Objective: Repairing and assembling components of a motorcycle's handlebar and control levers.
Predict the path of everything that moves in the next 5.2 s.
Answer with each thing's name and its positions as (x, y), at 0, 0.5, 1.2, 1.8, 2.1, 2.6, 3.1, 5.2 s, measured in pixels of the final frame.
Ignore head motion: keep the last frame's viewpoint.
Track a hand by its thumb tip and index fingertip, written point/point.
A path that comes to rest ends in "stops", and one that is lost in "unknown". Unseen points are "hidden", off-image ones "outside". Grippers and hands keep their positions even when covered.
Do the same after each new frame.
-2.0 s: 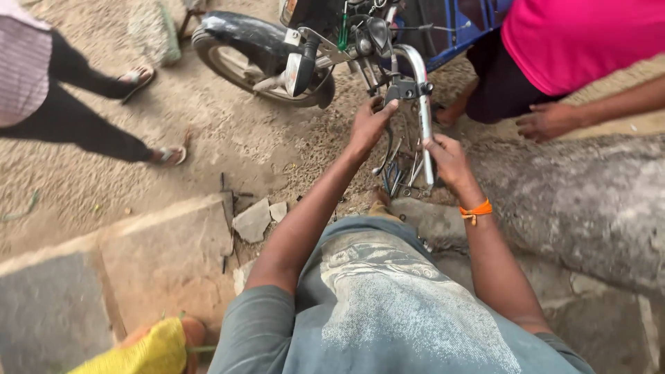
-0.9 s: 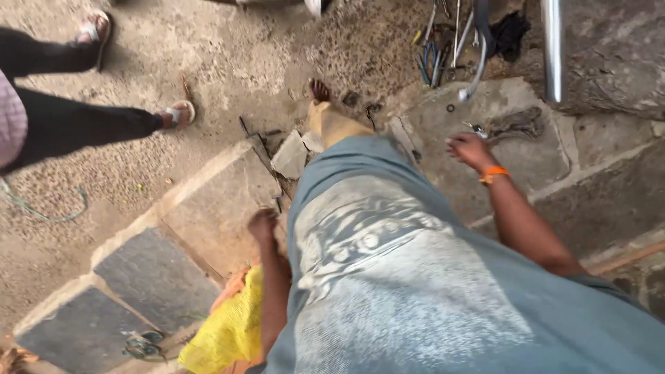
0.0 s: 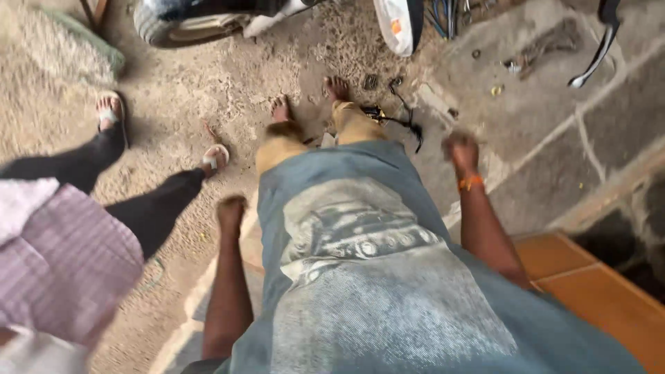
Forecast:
small black clamp piece: (453, 112) (453, 112) (453, 112) (453, 112) (453, 112) (453, 112) hidden (464, 0)
left hand: (241, 197)/(243, 191) (248, 120)/(207, 106) (270, 115)/(250, 111) (279, 106)/(255, 104) (271, 99)/(253, 99) (259, 64)/(248, 67) (261, 98)/(254, 101) unknown
right hand: (451, 135)/(449, 133) (420, 216)/(417, 212) (437, 140)/(438, 137) (420, 144)/(419, 149) (435, 136)/(432, 136) (447, 94)/(445, 94) (434, 147)/(432, 150) (451, 18)/(450, 15)

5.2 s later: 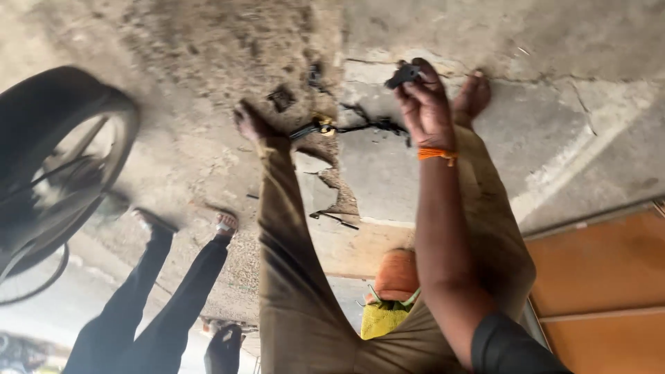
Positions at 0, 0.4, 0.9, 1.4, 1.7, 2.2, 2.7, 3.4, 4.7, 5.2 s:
small black clamp piece: (403, 75) (442, 20) outside outside stops
right hand: (412, 78)/(418, 58) (445, 23)/(449, 17) (433, 56)/(433, 55) (379, 92)/(379, 88) (507, 63)/(518, 52) (422, 119)/(427, 117) (328, 39)/(315, 29) outside outside outside

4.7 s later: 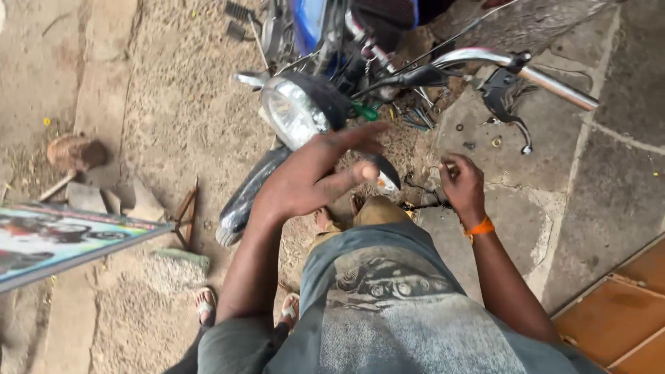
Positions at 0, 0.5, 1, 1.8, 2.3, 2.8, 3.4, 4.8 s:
dirty grey-brown rag: (519, 93) (519, 93) (519, 93) (519, 93) (519, 93) hidden hidden (572, 201)
left hand: (370, 171)/(379, 125) (323, 101)/(302, 79) (302, 73)/(289, 61) (307, 59)/(296, 49) (310, 67)/(301, 53) (315, 65)/(302, 55) (321, 60)/(301, 61) (400, 328)/(388, 330)
right hand: (441, 166)/(445, 158) (477, 168)/(479, 161) (499, 136)/(500, 132) (464, 165)/(465, 160) (470, 180)/(471, 179) (468, 197)/(469, 195) (473, 248)/(472, 249) (575, 194)/(580, 190)

